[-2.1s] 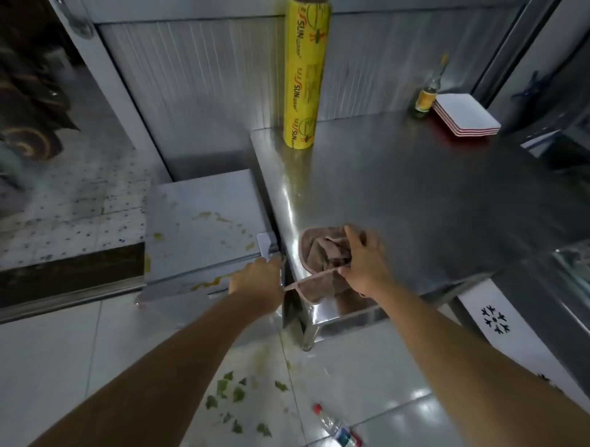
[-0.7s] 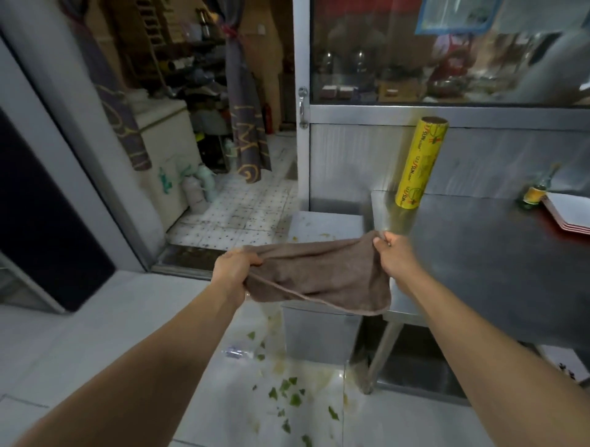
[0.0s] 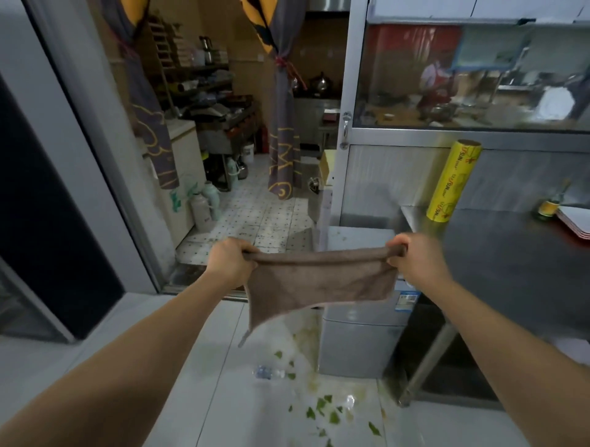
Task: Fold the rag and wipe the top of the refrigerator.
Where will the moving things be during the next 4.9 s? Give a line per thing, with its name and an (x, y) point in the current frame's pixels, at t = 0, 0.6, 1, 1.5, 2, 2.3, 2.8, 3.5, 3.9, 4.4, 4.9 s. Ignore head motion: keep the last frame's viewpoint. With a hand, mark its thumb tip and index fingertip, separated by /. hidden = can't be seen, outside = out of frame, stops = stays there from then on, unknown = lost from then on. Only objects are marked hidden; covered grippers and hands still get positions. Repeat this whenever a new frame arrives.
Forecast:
brown cleaning rag: (318, 279) (344, 261) (382, 245) (373, 246) (354, 236) (356, 264) (391, 270) (394, 270) (386, 250) (386, 253) (382, 238)
left hand: (252, 261)/(259, 252) (286, 221)/(286, 235) (370, 213)/(376, 218) (362, 218)/(366, 217) (338, 218)/(330, 213) (343, 257)/(349, 245) (381, 272)/(382, 254) (370, 246)/(373, 238) (363, 238)/(369, 233) (356, 235)/(363, 230) (356, 236)/(364, 229)
right hand: (389, 258)/(385, 243) (400, 225)/(411, 236) (389, 206)/(376, 212) (393, 231)/(390, 224) (369, 236)/(364, 218) (367, 276)/(374, 261) (404, 276)/(409, 260) (390, 259)/(405, 257) (383, 241)/(394, 237) (381, 244)/(395, 240) (377, 230)/(382, 227)

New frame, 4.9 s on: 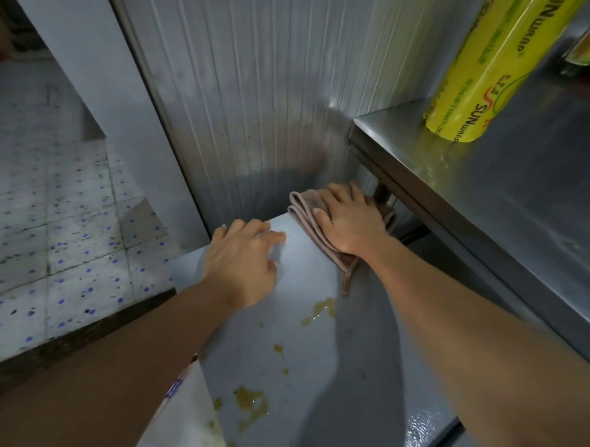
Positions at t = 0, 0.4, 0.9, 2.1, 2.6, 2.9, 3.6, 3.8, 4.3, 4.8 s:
brown cleaning rag: (332, 224) (337, 313) (313, 233) (236, 360) (216, 286) (225, 303) (296, 276) (269, 303) (387, 284) (344, 352)
left hand: (273, 256)/(285, 224) (242, 271)/(255, 241) (243, 265)/(257, 240) (124, 320)/(134, 286) (123, 315)/(127, 266) (150, 310)/(151, 268) (178, 298)/(191, 263) (186, 286)/(192, 254) (209, 304)/(217, 258) (213, 347)/(251, 306)
right hand: (316, 208)/(319, 190) (309, 307)/(305, 261) (286, 222)/(292, 199) (187, 404)/(173, 332) (160, 295)/(161, 242) (167, 307)/(170, 256) (267, 266)/(274, 223) (235, 302)/(240, 251) (370, 266)/(382, 229) (301, 349)/(313, 290)

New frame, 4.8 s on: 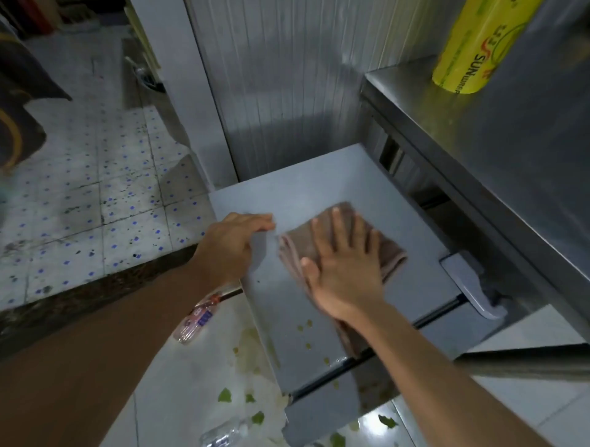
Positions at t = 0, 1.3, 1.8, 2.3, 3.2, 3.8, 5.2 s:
brown cleaning rag: (339, 258) (285, 313) (393, 279) (422, 308) (327, 383) (341, 367) (459, 385)
left hand: (240, 245)/(269, 224) (203, 259)/(224, 220) (271, 276)/(284, 247) (320, 293)/(326, 255) (270, 317)/(281, 281) (255, 317)/(272, 280) (370, 325)/(380, 297)
right hand: (305, 251)/(319, 213) (252, 341)/(254, 276) (375, 261)/(390, 222) (409, 284)/(416, 244) (294, 414)/(297, 349) (305, 360)/(330, 307) (461, 387)/(466, 325)

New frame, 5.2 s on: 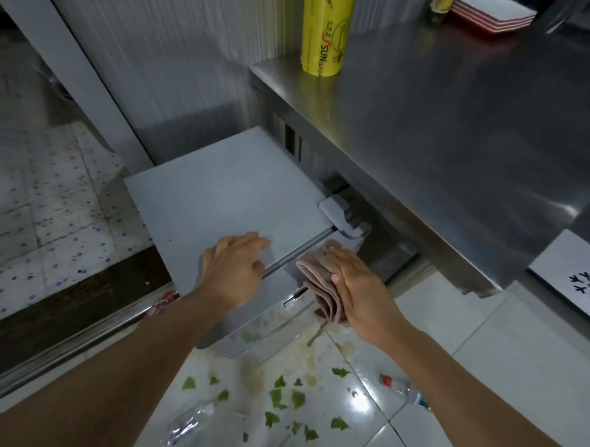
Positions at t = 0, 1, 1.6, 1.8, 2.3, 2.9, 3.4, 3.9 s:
brown cleaning rag: (324, 284) (280, 237) (306, 232) (295, 228) (291, 195) (270, 145) (260, 142) (192, 153)
left hand: (260, 256)/(270, 236) (236, 221)/(240, 219) (273, 229)/(285, 223) (238, 218)/(254, 195) (221, 204)/(235, 179) (216, 190)/(219, 167) (184, 192)/(183, 172) (134, 200)/(132, 175)
right hand: (325, 284)/(327, 242) (308, 235)/(305, 189) (316, 256)/(328, 242) (305, 259)/(283, 230) (286, 212)/(290, 186) (270, 160)/(267, 134) (263, 153)/(260, 131) (188, 169)/(176, 149)

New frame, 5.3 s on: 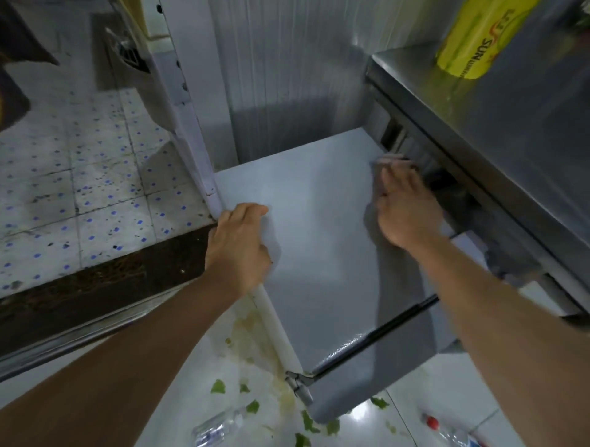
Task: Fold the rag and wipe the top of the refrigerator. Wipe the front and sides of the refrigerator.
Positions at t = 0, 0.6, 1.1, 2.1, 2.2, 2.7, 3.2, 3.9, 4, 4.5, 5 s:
brown cleaning rag: (395, 175) (417, 211) (433, 245) (309, 338) (315, 336) (440, 296) (375, 339) (336, 399) (334, 407) (314, 393) (357, 386)
left hand: (254, 243)/(265, 203) (258, 283)/(276, 244) (246, 313)/(266, 272) (254, 326)/(272, 281) (269, 330)/(288, 288) (291, 356)/(313, 325) (295, 378)/(309, 348) (289, 372)/(313, 370) (286, 383)/(321, 397) (298, 414)/(326, 418) (315, 421)/(333, 405)
right hand: (382, 193)/(388, 166) (399, 242)/(406, 199) (420, 281)/(423, 233) (305, 408)/(285, 361) (321, 403)/(300, 354) (424, 334)/(417, 286) (376, 383)/(371, 349) (341, 406)/(338, 399) (339, 408)/(334, 410) (309, 397)/(296, 400) (328, 397)/(343, 392)

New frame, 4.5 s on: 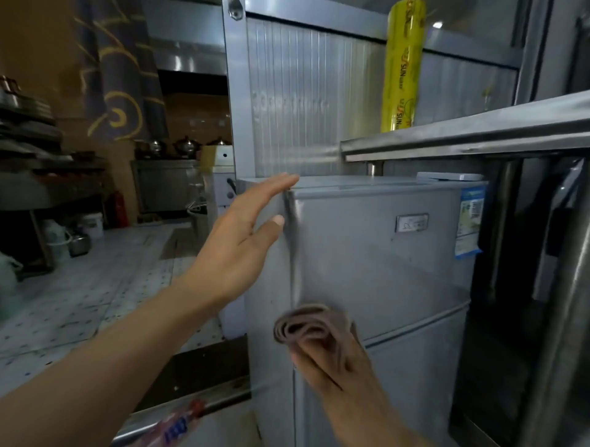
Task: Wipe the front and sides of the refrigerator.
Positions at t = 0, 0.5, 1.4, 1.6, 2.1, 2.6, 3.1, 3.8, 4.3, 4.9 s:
brown cleaning rag: (315, 334) (350, 242) (430, 216) (476, 194) (470, 301) (451, 232) (433, 250) (355, 267) (341, 321) (377, 347)
left hand: (279, 214)/(300, 174) (291, 185)/(311, 189) (297, 184)/(300, 193) (298, 182)/(306, 192) (300, 181)/(309, 190) (294, 183)/(302, 191) (297, 181)/(309, 191) (294, 242)/(285, 188) (279, 310)/(294, 272) (295, 363)/(298, 331)
right hand: (312, 359)/(289, 332) (325, 288)/(334, 242) (415, 245)/(435, 202) (462, 211)/(493, 175) (458, 312)/(486, 291) (417, 261)/(452, 227) (395, 281)/(431, 241) (338, 306)/(341, 265) (320, 363)/(323, 324) (368, 356)/(378, 336)

